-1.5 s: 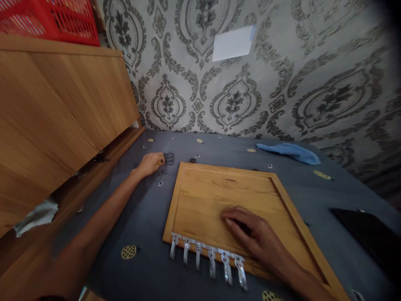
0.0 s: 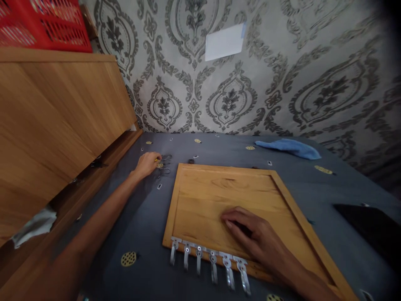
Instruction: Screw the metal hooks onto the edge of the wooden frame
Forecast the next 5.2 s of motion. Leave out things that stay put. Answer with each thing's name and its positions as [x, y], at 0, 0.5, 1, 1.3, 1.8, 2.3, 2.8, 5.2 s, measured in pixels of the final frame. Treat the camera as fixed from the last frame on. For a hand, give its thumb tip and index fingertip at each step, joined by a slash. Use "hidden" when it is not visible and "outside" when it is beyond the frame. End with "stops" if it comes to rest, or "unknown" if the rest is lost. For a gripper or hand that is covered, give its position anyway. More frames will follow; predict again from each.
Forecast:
yellow and black screwdriver: hidden hidden hidden hidden [183, 261] [164, 254] [171, 258] hidden
right hand: [228, 220]/[221, 224] [228, 220]/[221, 223] [228, 221]/[221, 225] [228, 221]/[221, 224] [209, 262]/[195, 256] outside outside unknown

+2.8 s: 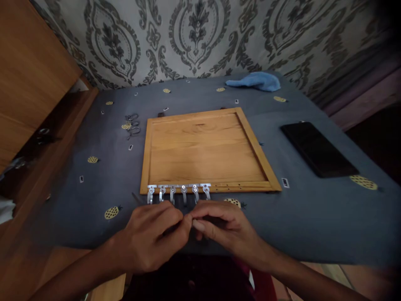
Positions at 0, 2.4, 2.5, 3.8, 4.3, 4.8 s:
yellow and black screwdriver: [138, 199] hidden [111, 134] hidden hidden [118, 136]
silver metal hook: [133, 132] hidden [133, 137] [192, 139] [224, 144] [223, 163]

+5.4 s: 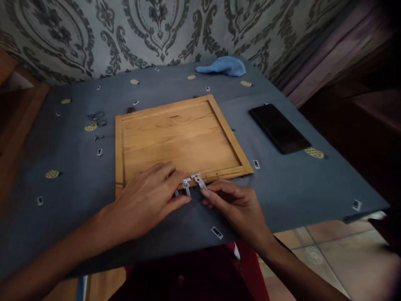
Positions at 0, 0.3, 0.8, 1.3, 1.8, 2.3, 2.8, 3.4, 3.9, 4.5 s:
yellow and black screwdriver: [111, 171] [135, 182] [145, 183] [146, 186] [152, 187] [155, 184] [146, 186] [150, 186] [150, 187] [153, 186]
left hand: [186, 197]/[182, 181] [194, 201]/[188, 185] [197, 197]/[191, 186] [198, 197]/[192, 184] [200, 197]/[195, 183] [202, 196]/[196, 182] [202, 195]/[186, 179] [201, 199]/[194, 182] stops
right hand: [201, 191]/[203, 197] [201, 193]/[201, 203] [201, 195]/[199, 202] [211, 193]/[204, 197] [218, 195]/[200, 187] [220, 195]/[198, 187] [218, 196]/[199, 189] [216, 195]/[200, 188] [216, 195]/[202, 188] [220, 194]/[205, 189]

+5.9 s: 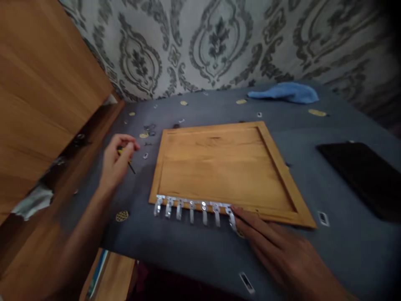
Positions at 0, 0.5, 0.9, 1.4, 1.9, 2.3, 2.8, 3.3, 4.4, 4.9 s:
yellow and black screwdriver: [124, 156] [128, 151] [133, 154] [140, 157] [151, 162] [151, 162] [151, 162] [151, 162] [129, 154] [218, 154]
small screw: hidden hidden [144, 155] [163, 157] [232, 207] [230, 207] stops
left hand: [132, 142]/[134, 141] [136, 151]/[133, 144] [146, 159]/[143, 153] [163, 158]/[162, 160] [233, 204]/[225, 209] [230, 202]/[222, 206] [233, 203]/[222, 206] [233, 205]/[223, 206] [132, 156]/[128, 153] [221, 168]/[224, 146]

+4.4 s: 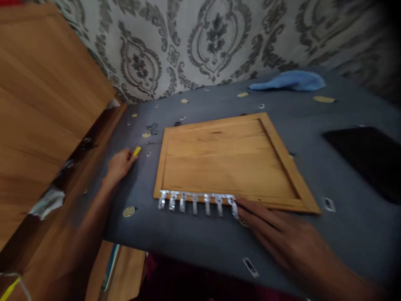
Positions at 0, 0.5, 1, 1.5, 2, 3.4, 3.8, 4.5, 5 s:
yellow and black screwdriver: [135, 154] [209, 143] [244, 176] [245, 178] [246, 179] [260, 177] [256, 176] stops
left hand: [138, 156]/[134, 154] [217, 157]/[218, 136] [240, 191]/[247, 176] [241, 192]/[248, 176] [239, 193]/[250, 175] [245, 182]/[281, 160] [253, 184]/[274, 162] [246, 183]/[283, 167] [242, 180]/[269, 163]

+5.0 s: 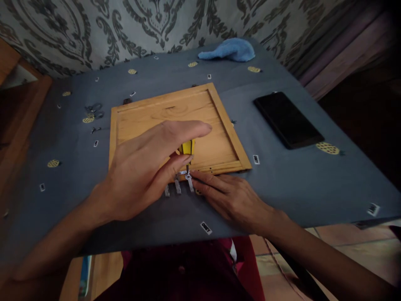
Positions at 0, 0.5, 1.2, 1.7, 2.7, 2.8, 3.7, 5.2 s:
yellow and black screwdriver: [187, 149] [188, 151] [192, 155] [188, 148] [187, 148] [187, 147] [185, 148] [179, 140]
left hand: [185, 153]/[206, 129] [186, 154]/[208, 130] [191, 155]/[208, 129] [189, 154]/[206, 127] [188, 153]/[203, 126] [188, 154]/[203, 124] [183, 153]/[200, 127] [179, 147]/[207, 116]

